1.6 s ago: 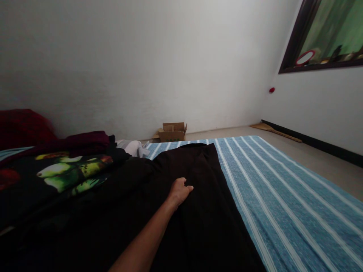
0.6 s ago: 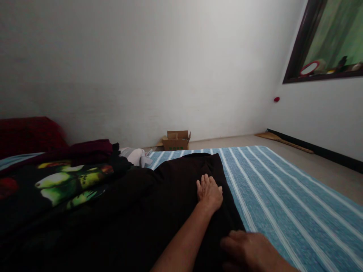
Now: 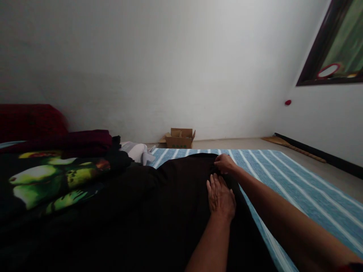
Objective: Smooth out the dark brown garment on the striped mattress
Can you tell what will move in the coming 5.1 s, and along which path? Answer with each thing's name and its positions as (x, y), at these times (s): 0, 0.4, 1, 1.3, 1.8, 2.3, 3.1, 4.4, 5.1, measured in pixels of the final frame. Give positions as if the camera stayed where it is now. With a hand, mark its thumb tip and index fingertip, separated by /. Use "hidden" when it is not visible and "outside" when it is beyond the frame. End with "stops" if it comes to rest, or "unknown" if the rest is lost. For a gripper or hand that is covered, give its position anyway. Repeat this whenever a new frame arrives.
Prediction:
left hand: (231, 190)/(221, 177) (229, 190)/(225, 181) (231, 192)/(225, 184) (233, 192)/(224, 182) (235, 193)/(222, 179) (236, 194)/(221, 180) (227, 186)/(221, 179) (225, 189)/(227, 188) (226, 189)/(227, 187)
right hand: (216, 164)/(216, 167) (213, 167)/(215, 166) (212, 163)/(214, 164) (213, 163)/(213, 162) (217, 165)/(211, 163) (212, 171)/(215, 172) (218, 170)/(214, 169) (212, 177)/(213, 175) unknown

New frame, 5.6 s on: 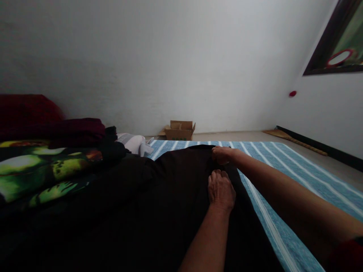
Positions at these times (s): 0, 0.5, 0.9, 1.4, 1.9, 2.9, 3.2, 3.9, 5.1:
dark brown garment: (187, 204) (187, 203) (187, 203) (186, 202) (187, 200) (186, 199) (188, 220) outside outside
left hand: (227, 181)/(226, 176) (233, 182)/(222, 170) (235, 183)/(222, 170) (234, 182)/(222, 168) (234, 182)/(223, 167) (233, 180)/(223, 168) (241, 191)/(230, 174) outside/(244, 262) unknown
right hand: (217, 161)/(217, 162) (214, 161)/(214, 157) (219, 152)/(215, 151) (218, 158)/(214, 157) (223, 154)/(219, 149) (237, 178)/(231, 174) outside/(253, 265) unknown

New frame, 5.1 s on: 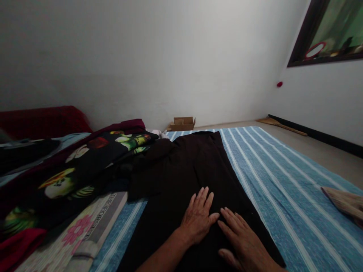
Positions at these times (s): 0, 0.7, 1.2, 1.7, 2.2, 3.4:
dark brown garment: (192, 185) (192, 191) stops
left hand: (217, 216)/(214, 195) outside/(210, 260) (206, 255)/(212, 256) (207, 250)/(214, 251) (206, 254)/(213, 257) (202, 264)/(212, 262)
right hand: (223, 249)/(216, 224) (246, 270)/outside (248, 265)/(240, 263) (250, 271)/(240, 266) (252, 266)/(242, 260) outside/(248, 266)

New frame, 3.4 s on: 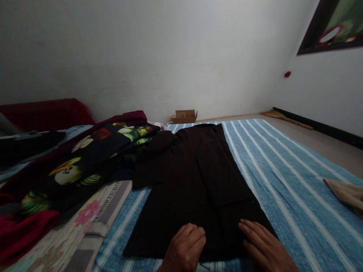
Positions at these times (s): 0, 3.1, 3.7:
right hand: (252, 253)/(244, 247) (212, 246)/(204, 237) (210, 254)/(199, 244)

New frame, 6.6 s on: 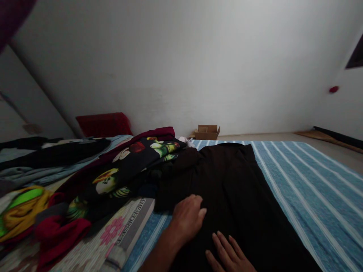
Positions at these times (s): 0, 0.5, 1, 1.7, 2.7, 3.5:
dark brown garment: (221, 196) (220, 191) (218, 185) (216, 178) stops
left hand: (203, 208)/(203, 206) (217, 180)/(211, 173) (216, 180)/(210, 173) (214, 176)/(212, 172) (212, 162)/(212, 157) (218, 161)/(214, 156)

